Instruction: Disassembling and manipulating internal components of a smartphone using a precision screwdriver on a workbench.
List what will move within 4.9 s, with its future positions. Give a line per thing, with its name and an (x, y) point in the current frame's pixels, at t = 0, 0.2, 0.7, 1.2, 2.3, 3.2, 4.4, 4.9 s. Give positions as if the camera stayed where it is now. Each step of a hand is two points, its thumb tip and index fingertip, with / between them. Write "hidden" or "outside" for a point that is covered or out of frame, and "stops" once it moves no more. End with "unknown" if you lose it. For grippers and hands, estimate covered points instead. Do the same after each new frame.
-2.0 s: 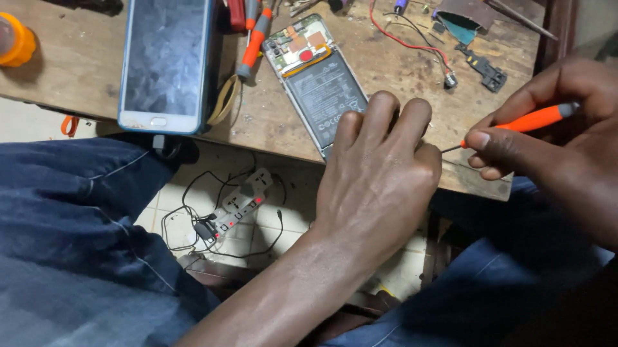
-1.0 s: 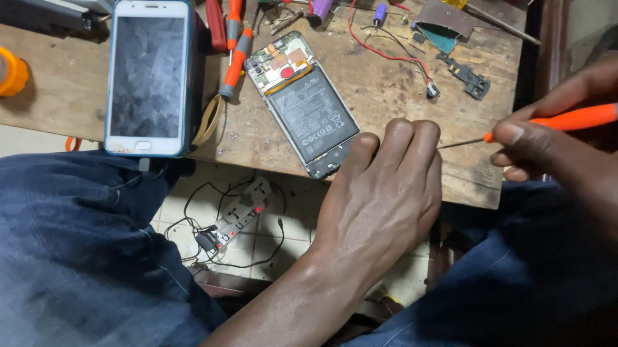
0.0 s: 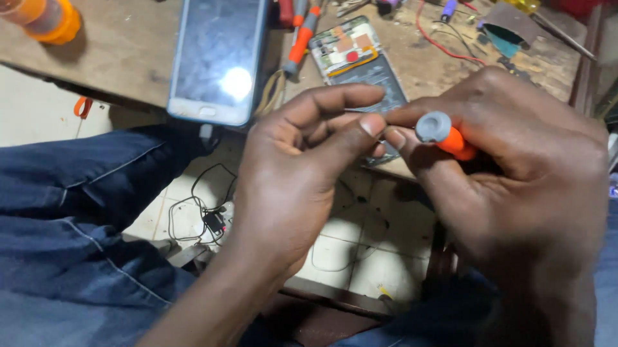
orange and grey precision screwdriver: (458, 146) (416, 158) (417, 152) (449, 149) (429, 153) (432, 155) (435, 149) (424, 154)
opened smartphone with exposed battery: (365, 82) (365, 82) (365, 82) (365, 82) (365, 82) (359, 96) stops
left hand: (381, 124)/(380, 93) (368, 132)/(375, 103) (369, 138)/(377, 105) (386, 143)/(391, 123) (379, 140)/(384, 125) (344, 163)/(354, 155) (349, 169)/(353, 165) (350, 168)/(352, 165)
right hand: (446, 145)/(411, 124) (402, 153)/(382, 128) (393, 144)/(385, 124) (411, 146)/(406, 135) (400, 148)/(391, 142) (405, 166)/(416, 163) (404, 163)/(422, 171) (398, 171)/(421, 171)

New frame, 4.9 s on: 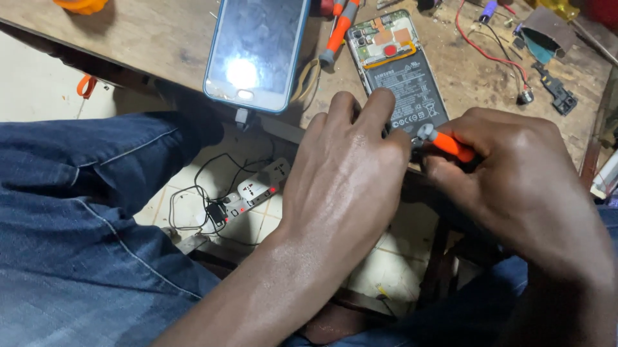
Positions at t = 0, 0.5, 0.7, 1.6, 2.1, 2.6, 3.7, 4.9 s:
orange and grey precision screwdriver: (457, 150) (491, 145) (504, 144) (518, 124) (499, 124) (487, 135) (463, 136) (457, 136)
left hand: (382, 160)/(384, 156) (407, 149)/(409, 145) (457, 151)/(457, 146) (429, 133)/(455, 126) (446, 127)/(449, 124) (438, 134)/(425, 138) (366, 146)/(378, 132) (369, 148)/(382, 134)
right hand: (429, 166)/(452, 168) (449, 152)/(462, 158) (461, 156)/(468, 157) (461, 132)/(467, 138) (457, 133)/(461, 147) (451, 143)/(458, 161) (427, 142)/(438, 159) (428, 143)/(457, 161)

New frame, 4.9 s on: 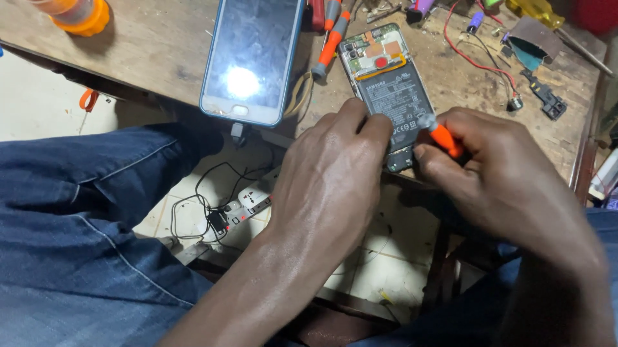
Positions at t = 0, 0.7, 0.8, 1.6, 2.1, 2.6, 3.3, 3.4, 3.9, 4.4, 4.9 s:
orange and grey precision screwdriver: (448, 144) (483, 125) (493, 124) (495, 135) (492, 134) (498, 121) (457, 131) (458, 134) (466, 138) (448, 146) (451, 147)
opened smartphone with exposed battery: (391, 96) (395, 94) (393, 97) (401, 97) (401, 88) (401, 85) (401, 85) (401, 85) (401, 85) (395, 84) (396, 82)
left hand: (361, 157)/(374, 144) (396, 161)/(400, 156) (395, 160)/(396, 160) (410, 151)/(415, 153) (418, 134)/(428, 129) (440, 106)/(436, 107) (410, 126)/(420, 112) (411, 130)/(422, 115) (405, 142)/(416, 133) (393, 143)/(391, 107) (393, 138)/(393, 113)
right hand: (420, 151)/(448, 169) (451, 124)/(460, 160) (460, 121)/(463, 147) (462, 135)/(493, 169) (464, 136)/(479, 157) (446, 122)/(447, 115) (434, 136)/(431, 135) (433, 137)/(433, 141) (435, 143)/(440, 146) (427, 152)/(440, 156) (431, 155)/(435, 147)

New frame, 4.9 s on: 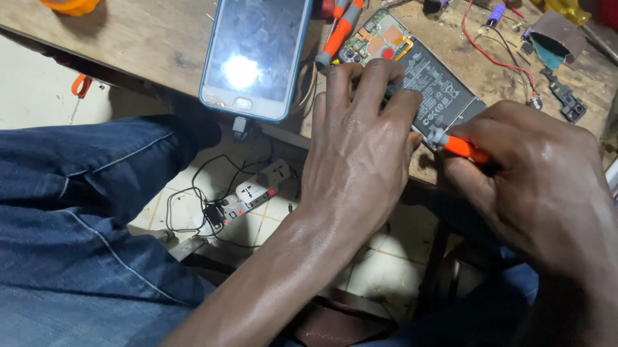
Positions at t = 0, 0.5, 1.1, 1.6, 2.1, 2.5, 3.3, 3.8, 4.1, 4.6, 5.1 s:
orange and grey precision screwdriver: (468, 150) (469, 149) (465, 149) (476, 146) (488, 144) (556, 122) (545, 119) (533, 119) (533, 132) (522, 138) (530, 133)
left hand: (407, 139)/(409, 113) (384, 133)/(403, 115) (381, 131)/(400, 117) (384, 129)/(400, 116) (387, 132)/(402, 118) (421, 147)/(408, 109) (431, 151)/(415, 111) (431, 150)/(416, 111) (429, 147)/(415, 109) stops
right hand: (447, 158)/(451, 150) (454, 160)/(459, 156) (460, 162)/(462, 159) (463, 158)/(468, 154) (447, 148)/(455, 148) (593, 110)/(539, 106) (498, 119)/(504, 113) (482, 122)/(500, 112) (456, 129)/(530, 90) (452, 127)/(504, 133) (459, 127)/(525, 114)

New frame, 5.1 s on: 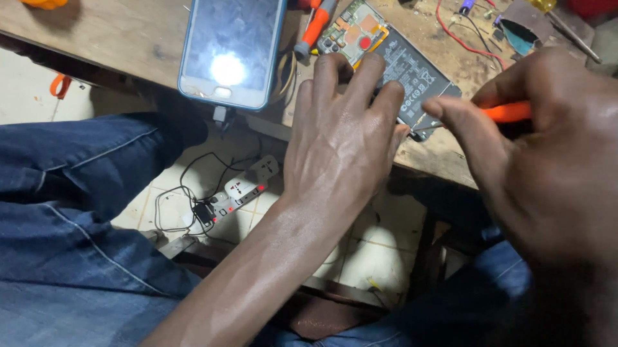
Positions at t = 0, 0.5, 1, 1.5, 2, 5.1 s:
orange and grey precision screwdriver: (496, 114) (493, 113) (489, 119) (495, 112) (479, 113) outside
opened smartphone with exposed battery: (392, 69) (393, 70) (394, 70) (396, 72) (395, 75) outside
right hand: (432, 111)/(492, 95) (432, 111)/(495, 99) (436, 119)/(472, 115) (432, 122)/(488, 102) (439, 123)/(488, 93) outside

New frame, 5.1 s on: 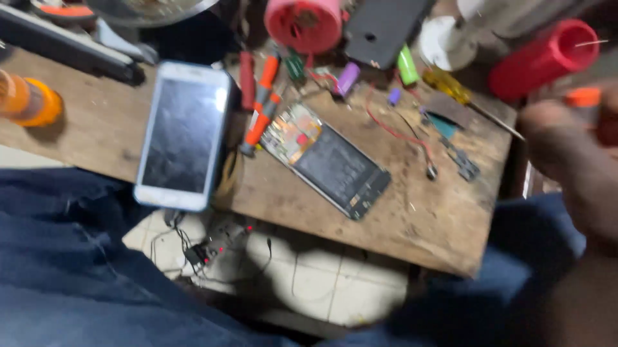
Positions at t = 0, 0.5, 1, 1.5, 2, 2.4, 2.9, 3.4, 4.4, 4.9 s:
orange and grey precision screwdriver: (582, 108) (519, 150) (528, 146) (470, 182) (455, 150) (436, 127) (421, 136) stops
opened smartphone with exposed battery: (325, 160) (325, 160) (325, 160) (325, 160) (325, 160) (325, 160) (325, 160) (325, 160) (328, 191) (331, 190)
small black plastic phone cover piece: (462, 161) (457, 151) (479, 147) (421, 186) (374, 143) (383, 135) (421, 164) (427, 140) (392, 178) (400, 184)
right hand: (538, 126)/(536, 121) (467, 170)/(492, 153) (478, 162)/(496, 160) (420, 209)/(439, 203) (423, 145)/(428, 116) (428, 137)/(435, 112) (437, 182)/(441, 133) (411, 157)/(409, 132) (374, 189)/(366, 178) (383, 200)/(379, 173)

